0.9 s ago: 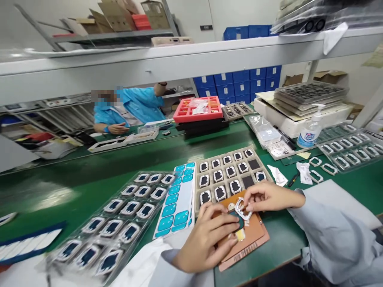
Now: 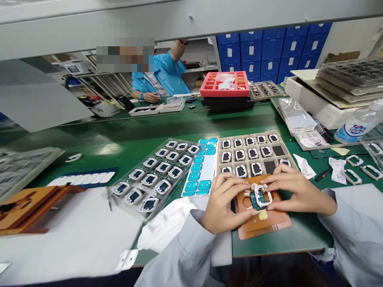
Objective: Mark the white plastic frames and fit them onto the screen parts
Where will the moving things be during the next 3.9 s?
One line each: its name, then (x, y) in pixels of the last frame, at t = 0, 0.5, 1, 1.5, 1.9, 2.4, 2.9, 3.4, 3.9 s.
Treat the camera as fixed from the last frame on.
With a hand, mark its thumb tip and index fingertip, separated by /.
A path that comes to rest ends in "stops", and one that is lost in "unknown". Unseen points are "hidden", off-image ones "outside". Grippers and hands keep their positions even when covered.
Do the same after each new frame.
white plastic frame: (262, 195) (256, 199) (264, 200) (267, 198) (283, 153) (278, 150) stops
white plastic frame: (266, 151) (266, 151) (266, 151) (266, 151) (266, 151) (266, 151) (266, 151) (267, 152) (269, 171)
blue adhesive film piece: (257, 201) (258, 201) (262, 198) (265, 196) (281, 151) stops
left hand: (259, 214)/(253, 190) (262, 216)/(255, 190) (265, 227)/(262, 180) (261, 210)/(261, 183) (218, 182)/(209, 174) (210, 191)/(203, 184) (210, 190)/(199, 185) (210, 191)/(200, 184) (212, 184)/(202, 184)
right hand: (268, 207)/(263, 194) (263, 210)/(258, 200) (266, 213)/(267, 188) (270, 209)/(265, 184) (278, 160)/(282, 149) (278, 155)/(275, 154) (284, 151)/(278, 149) (272, 157)/(266, 158) (277, 174)/(269, 173)

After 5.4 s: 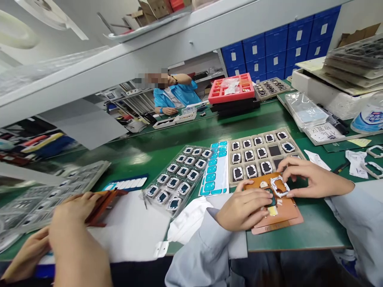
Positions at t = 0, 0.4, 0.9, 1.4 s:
white plastic frame: (279, 186) (276, 191) (267, 195) (269, 197)
left hand: (267, 212)/(275, 204) (273, 215)/(266, 192) (272, 211)/(263, 186) (273, 225)/(270, 184)
right hand: (286, 196)/(284, 188) (280, 201)/(275, 190) (274, 206)/(269, 198) (273, 206)/(274, 194)

